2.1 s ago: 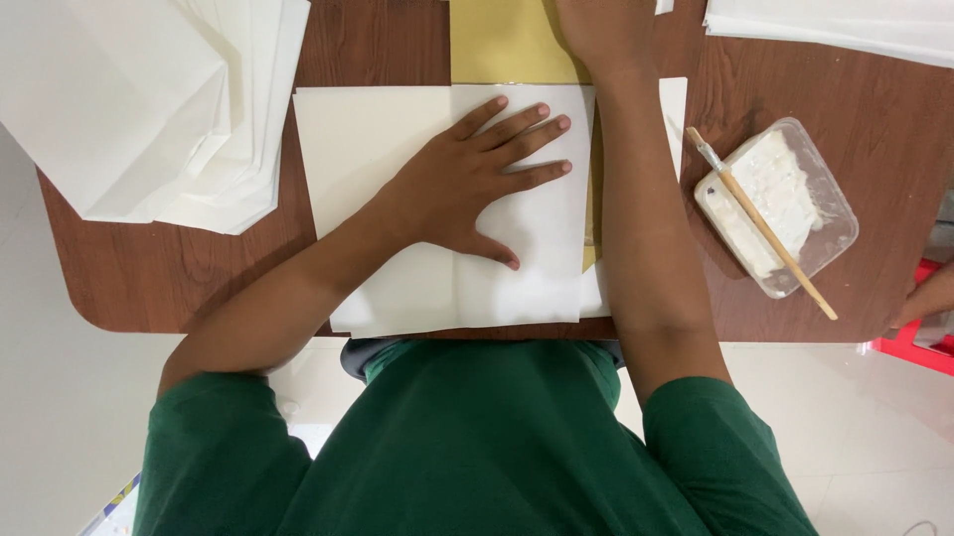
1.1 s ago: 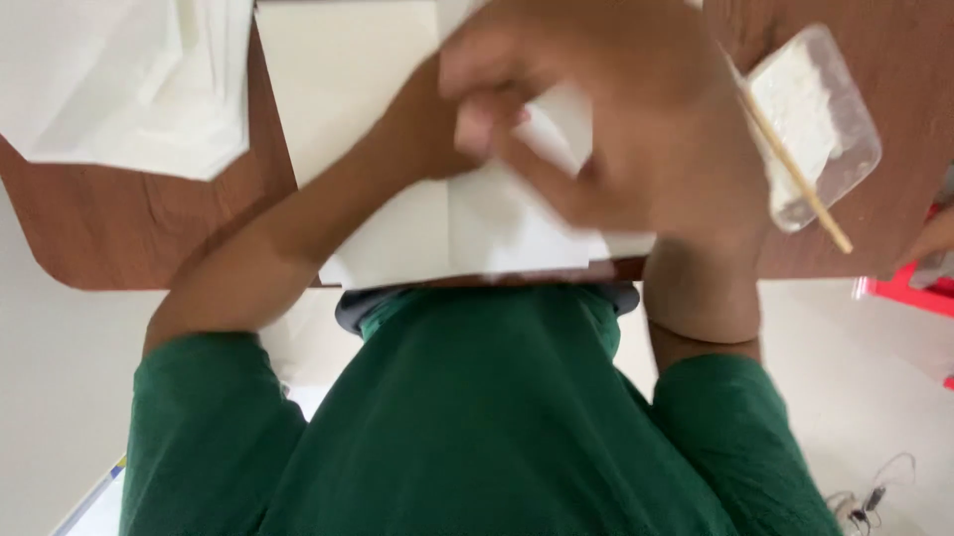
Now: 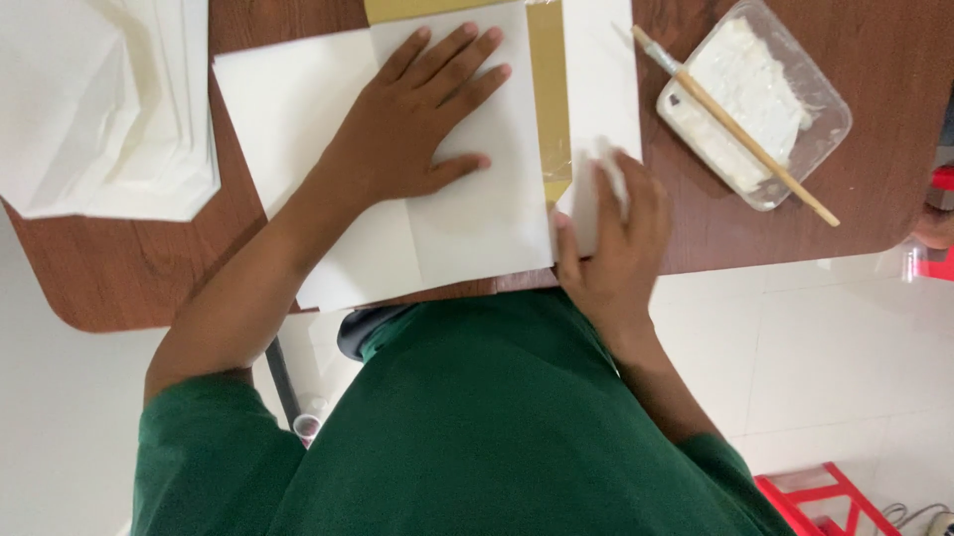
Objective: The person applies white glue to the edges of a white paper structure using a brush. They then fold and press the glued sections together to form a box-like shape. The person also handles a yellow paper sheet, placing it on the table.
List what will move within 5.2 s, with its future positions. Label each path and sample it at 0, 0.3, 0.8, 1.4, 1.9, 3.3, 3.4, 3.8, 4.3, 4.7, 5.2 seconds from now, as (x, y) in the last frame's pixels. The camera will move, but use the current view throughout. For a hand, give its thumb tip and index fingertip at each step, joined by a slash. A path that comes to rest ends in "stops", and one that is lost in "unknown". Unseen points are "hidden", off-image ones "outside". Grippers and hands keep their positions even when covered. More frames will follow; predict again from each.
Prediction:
folded white paper sheet: (489, 146) (489, 146) (489, 146) (490, 148) (491, 143) (479, 151) (477, 152) (476, 150) (475, 149) (476, 148) (467, 140)
left hand: (495, 157)/(506, 69) (489, 170)/(503, 67) (488, 175)/(502, 73) (487, 177)/(499, 74) (488, 180)/(502, 82) (503, 113)/(498, 29) (487, 84)/(496, 31) (488, 81)/(486, 14) (489, 80)/(492, 10) (486, 80)/(501, 30) (477, 61)/(497, 22)
right hand: (563, 214)/(595, 166) (563, 220)/(623, 170) (554, 225)/(592, 174) (593, 192)/(610, 186) (574, 188)/(594, 202) (554, 108)/(568, 132) (537, 114)/(547, 122) (518, 105)/(529, 124) (515, 108)/(522, 123) (509, 110)/(523, 128) (511, 175)/(518, 108)

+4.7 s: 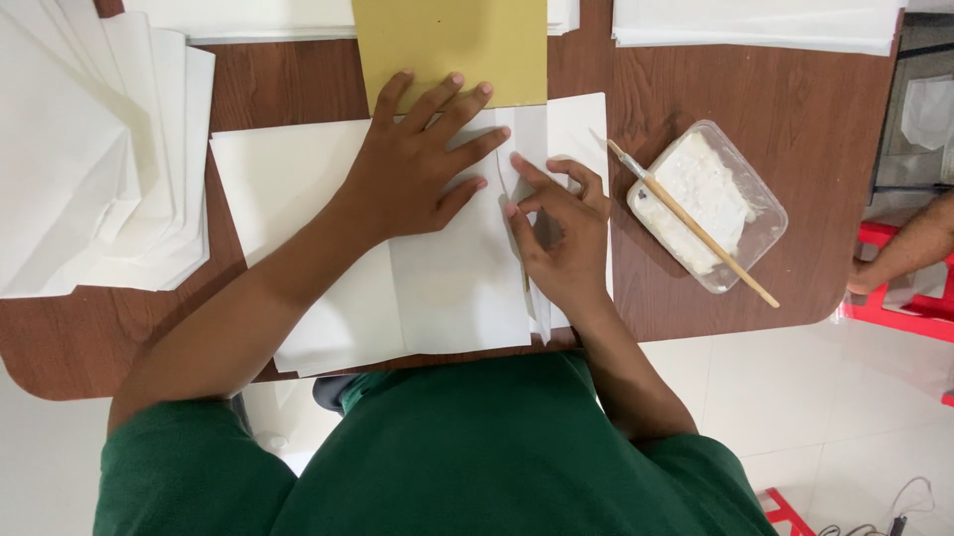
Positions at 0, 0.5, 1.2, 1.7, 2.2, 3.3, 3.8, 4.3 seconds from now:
left hand: (484, 174)/(499, 134) (475, 156)/(496, 127) (501, 157)/(491, 124) (451, 138)/(482, 124) (420, 135)/(472, 135) (448, 134)/(459, 143) (433, 130)/(466, 132) (461, 137)/(468, 132)
right hand: (505, 205)/(517, 221) (503, 256)/(512, 199) (532, 379)/(518, 347) (481, 211)/(503, 131) (499, 382)/(476, 327) (424, 293)/(416, 250) (421, 357)/(401, 302) (569, 288)/(574, 245)

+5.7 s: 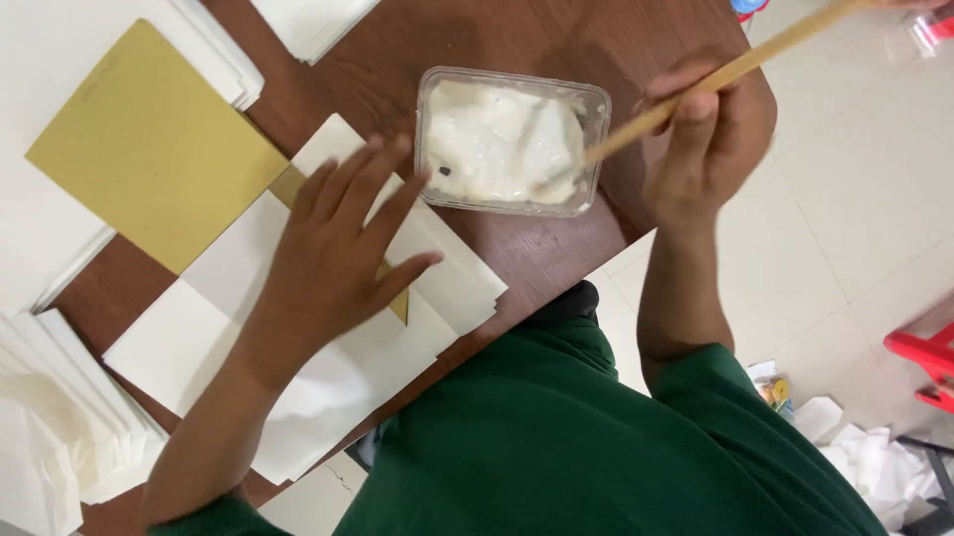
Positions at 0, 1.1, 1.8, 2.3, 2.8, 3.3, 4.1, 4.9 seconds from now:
wooden-handled glue brush: (723, 79) (761, 183) (698, 222) (725, 99) (576, 123) (408, 202) (324, 127) (392, 229)
left hand: (444, 256)/(425, 172) (495, 218)/(492, 65) (492, 220)/(492, 64) (494, 231)/(488, 57) (321, 285)/(261, 221) (345, 323)/(245, 216) (342, 334)/(247, 215) (350, 332)/(245, 217)
right hand: (708, 100)/(661, 91) (632, 171)/(614, 176) (616, 172)/(596, 171) (720, 96)/(678, 112) (595, 119)/(575, 125) (287, 244)/(333, 232) (282, 229)/(309, 225) (297, 280)/(354, 261)

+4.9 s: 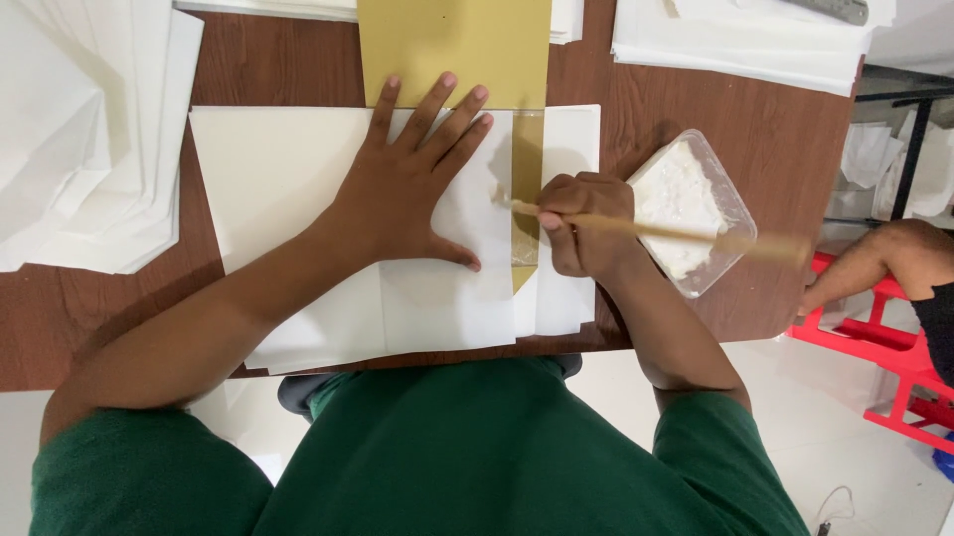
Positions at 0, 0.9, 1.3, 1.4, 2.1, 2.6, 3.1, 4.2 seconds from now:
wooden-handled glue brush: (648, 229) (609, 250) (656, 104) (667, 113) (671, 208) (667, 207) (665, 190) outside
left hand: (481, 272)/(487, 117) (482, 273)/(486, 113) (481, 272)/(489, 114) (482, 272)/(489, 113) (484, 271)/(490, 111) (484, 271)/(490, 111) (484, 273)/(491, 110) (485, 216)/(497, 104)
right hand: (543, 208)/(566, 225) (546, 190)/(546, 192) (571, 168)/(562, 187) (580, 151)/(569, 167) (563, 194)/(566, 213) (569, 188)/(560, 192) (566, 198)/(563, 211) outside/(953, 196)

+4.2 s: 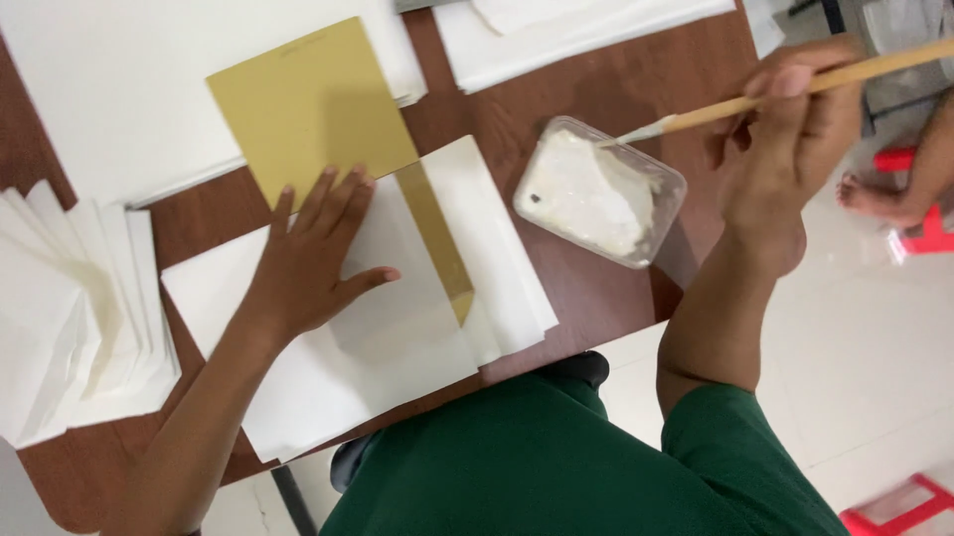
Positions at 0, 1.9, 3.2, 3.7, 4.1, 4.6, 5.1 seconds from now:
wooden-handled glue brush: (783, 92) (825, 159) (509, 271) (495, 193) (506, 289) (515, 263) (473, 174)
left hand: (397, 272)/(369, 180) (559, 270)/(592, 132) (405, 315)/(367, 202) (405, 316)/(367, 201) (420, 314)/(365, 195) stops
right hand: (793, 75)/(768, 86) (714, 188)/(738, 181) (426, 287)/(459, 287) (404, 240)/(431, 252) (412, 294)/(450, 289) (414, 260)/(436, 258) (426, 245)/(440, 261)

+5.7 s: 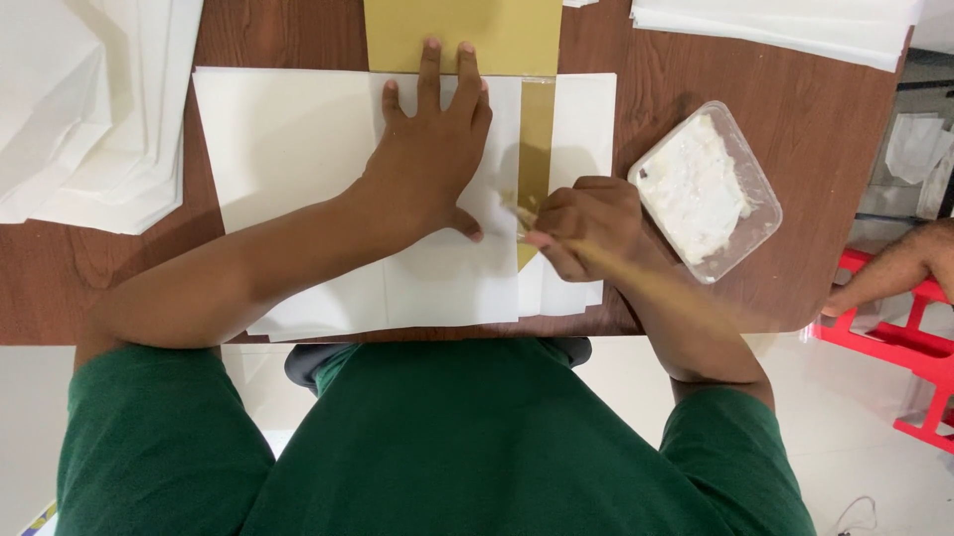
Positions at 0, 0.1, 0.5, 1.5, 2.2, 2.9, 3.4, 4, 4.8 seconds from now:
wooden-handled glue brush: (619, 270) (657, 214) (612, 292) (875, 380) (763, 362) (821, 307) (747, 315) (694, 317) (611, 303)
left hand: (471, 241)/(476, 88) (472, 243)/(476, 89) (472, 242)/(474, 90) (661, 275)/(758, 204) (641, 227)/(759, 160) (624, 259)/(770, 146) (478, 283)/(493, 132) (476, 258)/(488, 130) (472, 259)/(482, 132)
right hand: (527, 230)/(545, 228) (540, 225)/(549, 229) (519, 233)/(547, 234) (841, 307)/(804, 297) (767, 290)/(745, 281) (820, 305)/(792, 295) (709, 308)/(676, 288) (586, 295)/(574, 290) (558, 283)/(555, 275)

